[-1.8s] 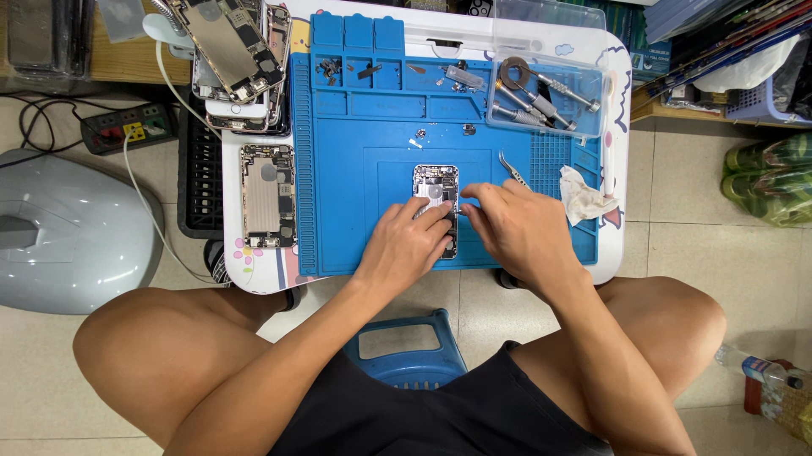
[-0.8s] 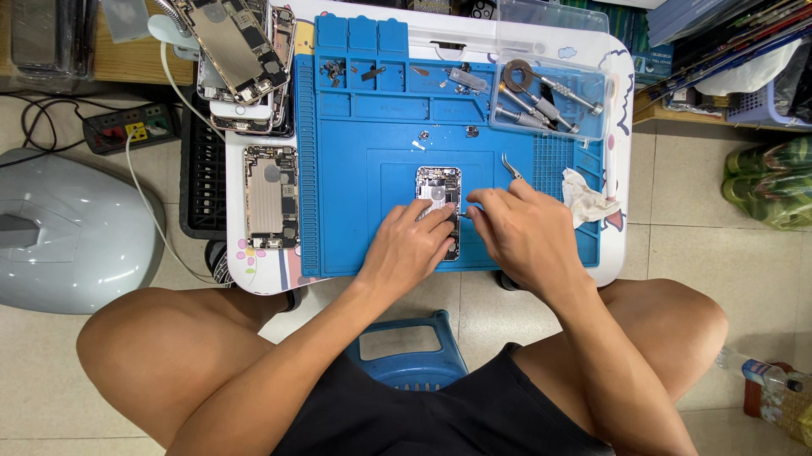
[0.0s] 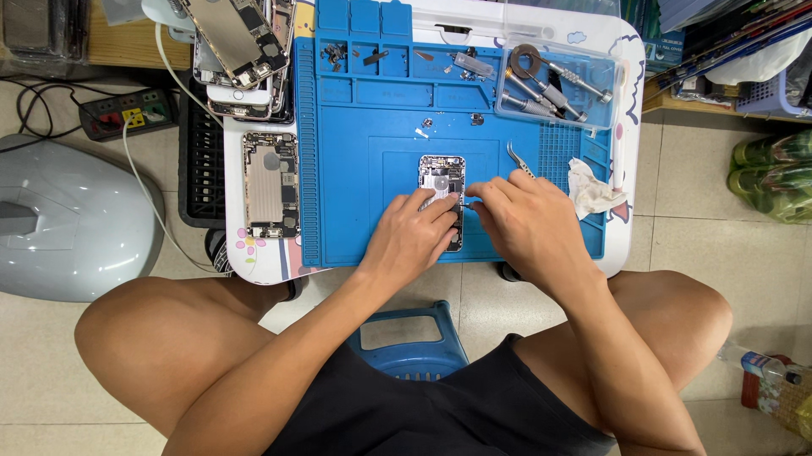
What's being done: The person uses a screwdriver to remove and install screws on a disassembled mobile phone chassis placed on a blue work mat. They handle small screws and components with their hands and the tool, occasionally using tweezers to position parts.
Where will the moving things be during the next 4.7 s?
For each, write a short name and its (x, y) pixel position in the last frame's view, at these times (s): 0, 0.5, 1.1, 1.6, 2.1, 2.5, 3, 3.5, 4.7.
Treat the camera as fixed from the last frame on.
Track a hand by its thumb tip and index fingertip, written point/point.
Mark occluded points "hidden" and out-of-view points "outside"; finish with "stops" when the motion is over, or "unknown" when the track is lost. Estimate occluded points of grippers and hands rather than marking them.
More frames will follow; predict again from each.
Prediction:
blue precision screwdriver: (475, 203) (476, 201) (476, 198) (473, 201) (474, 199) (472, 197) (471, 196) (494, 204) (514, 195)
left hand: (453, 230)/(452, 221) (452, 230)/(452, 221) (452, 231)/(452, 222) (452, 232)/(453, 222) (451, 235)/(452, 221) (450, 235)/(452, 221) (450, 236)/(452, 220) (450, 238)/(456, 219) (419, 242)/(419, 236)
right hand: (481, 202)/(474, 192) (474, 200)/(473, 185) (473, 195)/(474, 178) (473, 196)/(471, 191) (478, 194)/(476, 189) (475, 195)/(480, 199) (475, 193)/(473, 194) (491, 197)/(488, 185) (509, 201)/(511, 189)

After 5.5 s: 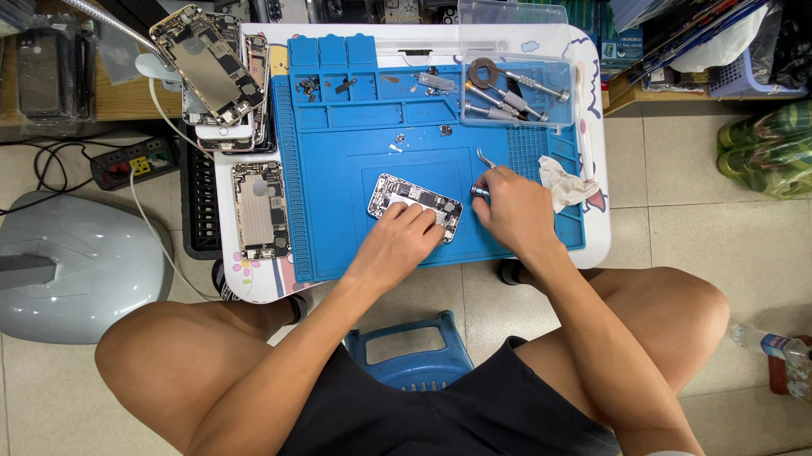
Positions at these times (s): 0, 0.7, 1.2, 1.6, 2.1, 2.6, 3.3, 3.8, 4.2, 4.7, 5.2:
blue precision screwdriver: (481, 193) (472, 209) (466, 194) (489, 185) (475, 192) (515, 187) (536, 160) (524, 165) (516, 173) stops
left hand: (439, 227)/(427, 236) (444, 200)/(450, 195) (445, 185)/(447, 179) (451, 191)/(454, 185) (441, 205)/(445, 194) (430, 192)/(434, 189) (445, 184)/(444, 180) stops
right hand: (479, 198)/(483, 189) (452, 196)/(453, 197) (448, 183)/(451, 183) (450, 187)/(461, 168) (452, 193)/(456, 164) (494, 156)/(469, 159) (497, 156)/(493, 154) (486, 163)/(489, 165) (479, 172)/(483, 171) stops

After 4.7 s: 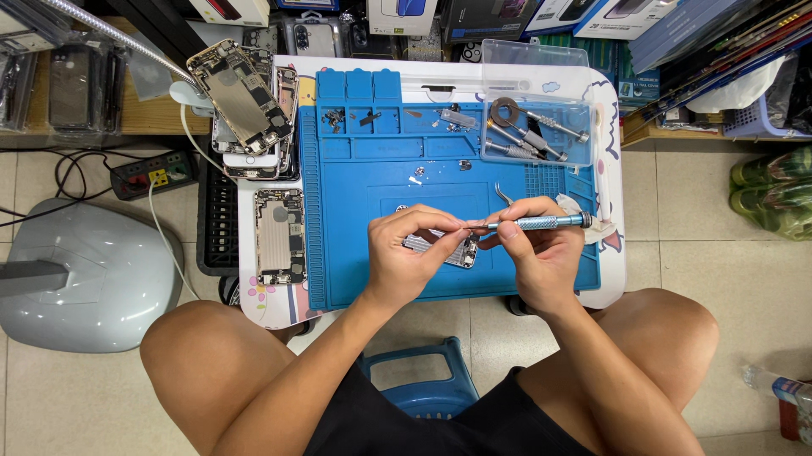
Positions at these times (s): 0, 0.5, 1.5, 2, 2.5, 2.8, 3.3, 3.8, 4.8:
blue precision screwdriver: (538, 223) (536, 220) (508, 211) (492, 221) (486, 223) stops
left hand: (466, 229)/(460, 230) (467, 228)/(463, 228) (443, 261)/(442, 233) (450, 264)/(446, 228) (451, 263)/(446, 227) (450, 264)/(444, 228) (451, 265)/(444, 228) (448, 234)/(444, 221) (448, 230)/(445, 222)
right hand: (498, 221)/(502, 218) (498, 219)/(501, 218) (481, 207)/(485, 210) (468, 219)/(469, 221) (463, 222)/(465, 224) stops

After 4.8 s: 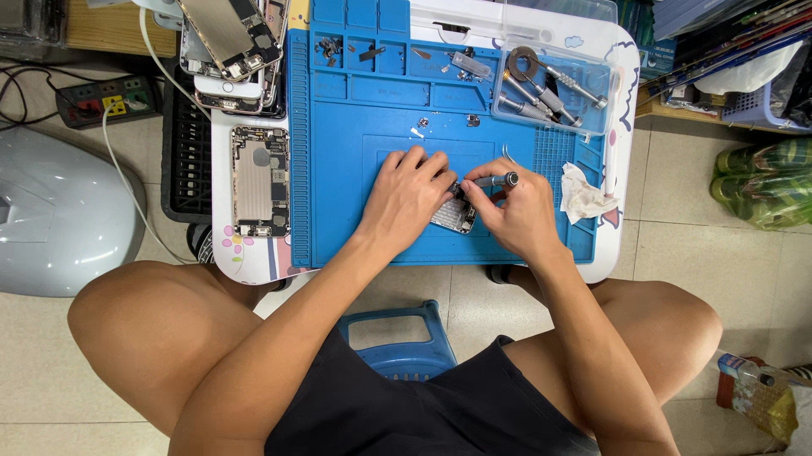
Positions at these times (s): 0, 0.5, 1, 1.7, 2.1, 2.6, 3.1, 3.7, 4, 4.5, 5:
blue precision screwdriver: (488, 182) (484, 173) (483, 174) (478, 173) (483, 170) (480, 173) (484, 176) (482, 175) (481, 173) (480, 165) (485, 164)
left hand: (450, 190)/(448, 181) (449, 191)/(447, 182) (447, 198)/(446, 184) (441, 230)/(443, 196) (461, 247)/(459, 213) stops
right hand: (467, 182)/(470, 180) (464, 177)/(489, 148) (478, 162)/(468, 161) (484, 161)/(476, 166) (476, 163)/(471, 156) (481, 164)/(470, 154) (476, 165)/(471, 157) (475, 167)/(471, 156) (475, 167)/(473, 161) (476, 157)/(477, 156) (487, 150)/(483, 157)

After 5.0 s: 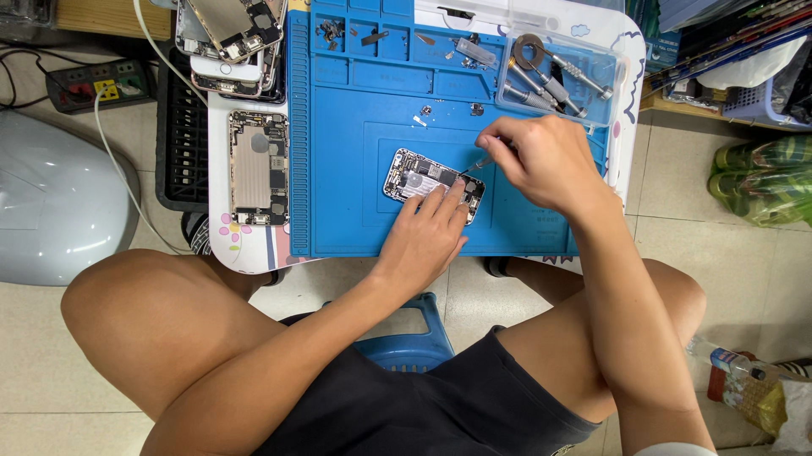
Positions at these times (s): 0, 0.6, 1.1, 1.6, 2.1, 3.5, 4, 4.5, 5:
blue precision screwdriver: (491, 155) (474, 152) (485, 152) (481, 155) (495, 162) (481, 172) (482, 164) (497, 168) (570, 144)
right hand: (494, 139)/(489, 147) (470, 143)/(468, 138) (490, 138)/(484, 134) (476, 155)/(484, 149) (485, 161)/(493, 154) (479, 178)/(478, 173) (473, 162)/(476, 155) (483, 162)/(481, 150) (563, 142)/(566, 134)

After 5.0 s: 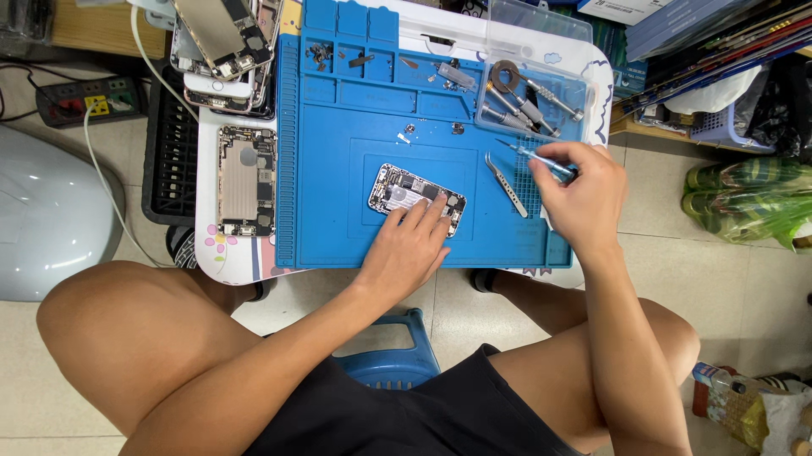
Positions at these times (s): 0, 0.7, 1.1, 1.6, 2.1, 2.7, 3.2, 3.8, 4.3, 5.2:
blue precision screwdriver: (543, 161) (550, 99) (537, 103) (532, 109) stops
gray-grip screwdriver: (532, 113) (532, 113) (532, 113) (532, 114) (534, 161) (465, 182) (460, 181) (460, 180) (462, 181) (456, 184)
right hand: (536, 159)/(539, 152) (556, 106)/(554, 96) (548, 111)/(545, 104) (545, 127)/(551, 131) (550, 135)/(544, 143) (467, 174)/(480, 176) (466, 170)/(478, 174) (465, 170)/(477, 173) (465, 179)/(474, 175) (464, 186)/(459, 176)

